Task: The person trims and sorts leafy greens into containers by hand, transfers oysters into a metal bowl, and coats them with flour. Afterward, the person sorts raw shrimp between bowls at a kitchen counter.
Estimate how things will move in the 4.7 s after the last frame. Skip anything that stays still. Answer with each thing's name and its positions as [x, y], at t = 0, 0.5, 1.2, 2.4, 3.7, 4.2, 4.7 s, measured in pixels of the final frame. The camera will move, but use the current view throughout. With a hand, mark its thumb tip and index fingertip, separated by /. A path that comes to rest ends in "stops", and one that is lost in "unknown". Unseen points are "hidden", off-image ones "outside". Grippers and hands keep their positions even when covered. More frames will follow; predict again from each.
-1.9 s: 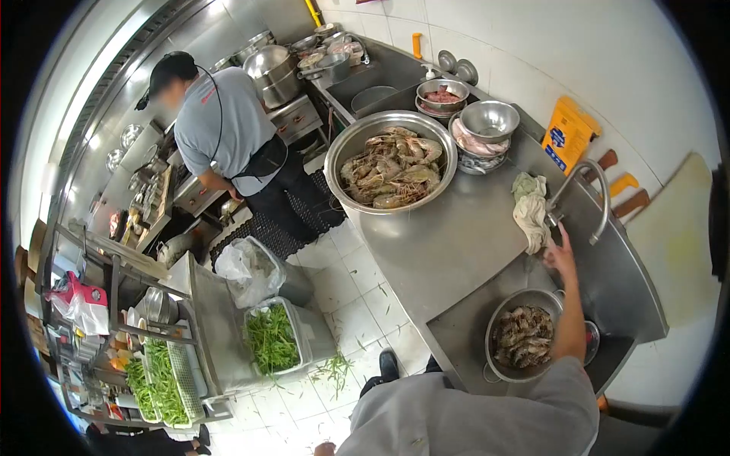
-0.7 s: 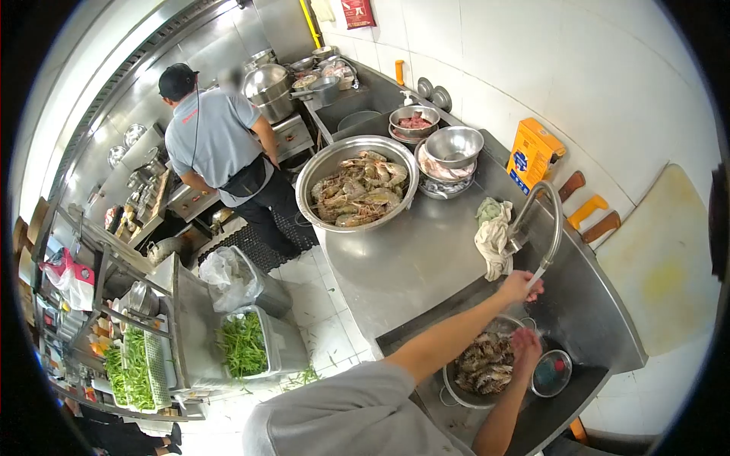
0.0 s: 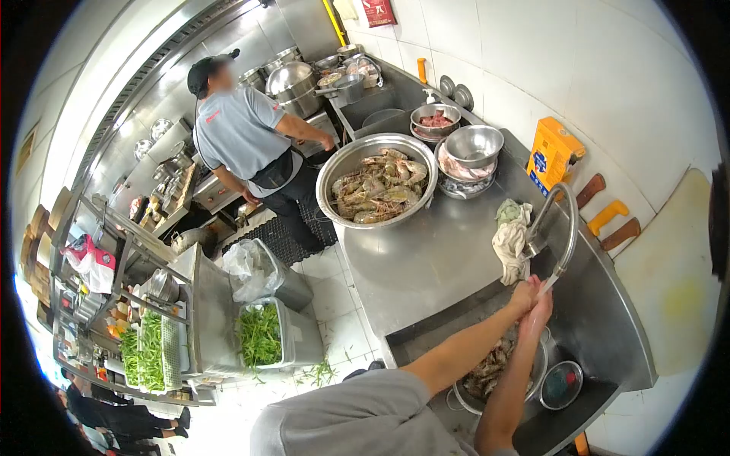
left hand: [545, 286]/[536, 293] [562, 292]/[563, 290] [494, 350]/[499, 343] outside [153, 365]/[155, 360] [207, 333]/[211, 331] [275, 337]/[279, 338]
right hand: [546, 284]/[540, 277] [523, 296]/[523, 292] [525, 329]/[525, 327] [351, 338]/[359, 344] [306, 364]/[309, 361] [375, 325]/[379, 322] [420, 273]/[421, 275]

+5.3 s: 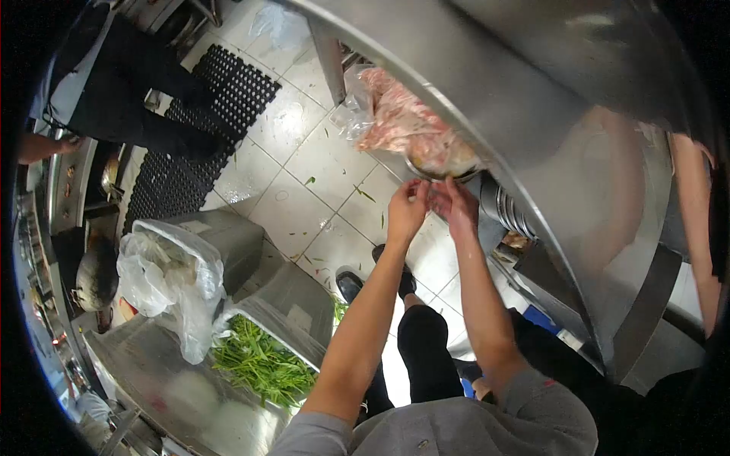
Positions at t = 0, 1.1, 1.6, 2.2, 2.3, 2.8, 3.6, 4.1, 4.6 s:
small steel mixing bowl: hidden [426, 270] [346, 306] [652, 242] [661, 225] stops
large raw shrimp: hidden hidden hidden hidden hidden hidden hidden outside [709, 217]
left hand: [424, 184]/[422, 184] [422, 152]/[415, 149] [308, 278]/[315, 267] unknown
right hand: [452, 180]/[448, 184] [456, 284]/[459, 283] [428, 371]/[438, 380] [671, 310]/[661, 323] [673, 307]/[660, 317] [653, 294]/[638, 303] [655, 299]/[641, 302] [645, 290]/[635, 293] [649, 289]/[639, 292]

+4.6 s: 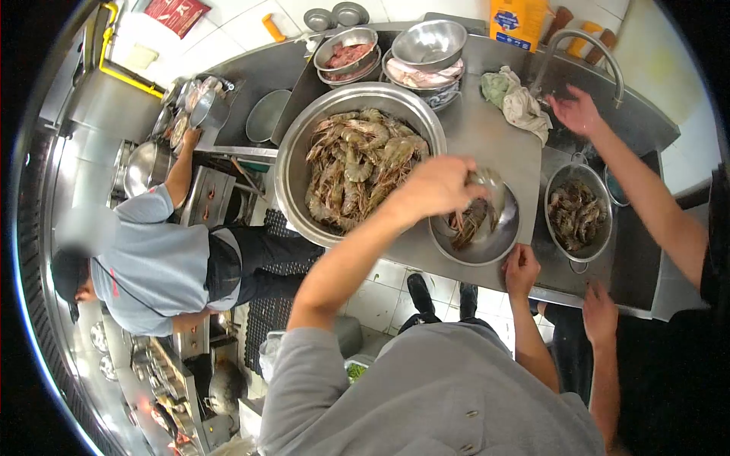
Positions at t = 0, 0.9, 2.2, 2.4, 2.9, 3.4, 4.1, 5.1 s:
large raw shrimp: [488, 194] [478, 204] stops
large raw shrimp: hidden hidden [384, 109] [413, 143] [479, 241] stops
large raw shrimp: hidden hidden hidden hidden hidden [331, 156] [443, 184] [473, 199]
left hand: [481, 188]/[469, 171] [396, 146]/[402, 138] [371, 111]/[362, 98] [404, 125]/[395, 108] [356, 181]/[366, 166] [310, 162]/[307, 142] [404, 182]/[407, 159] [410, 227]/[389, 202]

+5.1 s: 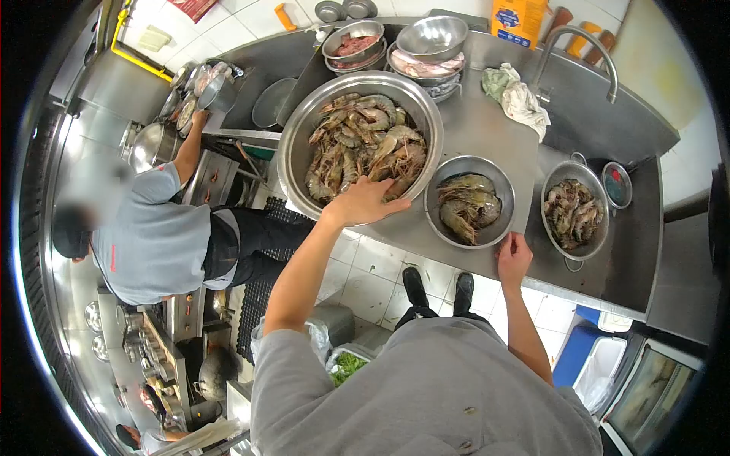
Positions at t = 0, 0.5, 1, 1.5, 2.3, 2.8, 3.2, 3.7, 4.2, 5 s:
small steel mixing bowl: [470, 202] [470, 202] [470, 202] [470, 202] [470, 202] [484, 200] [498, 190] [508, 175] [508, 155] [508, 155]
large raw shrimp: [471, 188] [471, 188] [471, 188] [471, 188] [472, 202] [481, 201] [536, 140] [583, 136] [643, 141] [692, 155]
large raw shrimp: [457, 220] [457, 220] [448, 217] [442, 133] [395, 129] stops
large raw shrimp: [468, 185] [468, 185] [468, 185] [468, 185] [468, 185] [477, 188] [518, 133] [567, 120] [631, 111] [689, 118]
large raw shrimp: [394, 182] [375, 184] [363, 173] [356, 174] stops
left hand: [405, 205]/[386, 182] [372, 186]/[368, 169] [340, 176]/[342, 160] [283, 184]/[279, 163] [454, 200]/[455, 188] [464, 236]/[449, 238] [470, 209]/[461, 213] [475, 182]/[469, 187] [470, 172]/[467, 177] [467, 220]/[464, 218]
right hand: [508, 234]/[506, 237] [506, 214]/[507, 211] [460, 236]/[457, 217] [458, 125]/[455, 119] [486, 209]/[484, 193] [499, 189]/[488, 174] [547, 136]/[538, 129] [595, 135]/[586, 126] [656, 141]/[648, 124] [701, 161]/[698, 149]

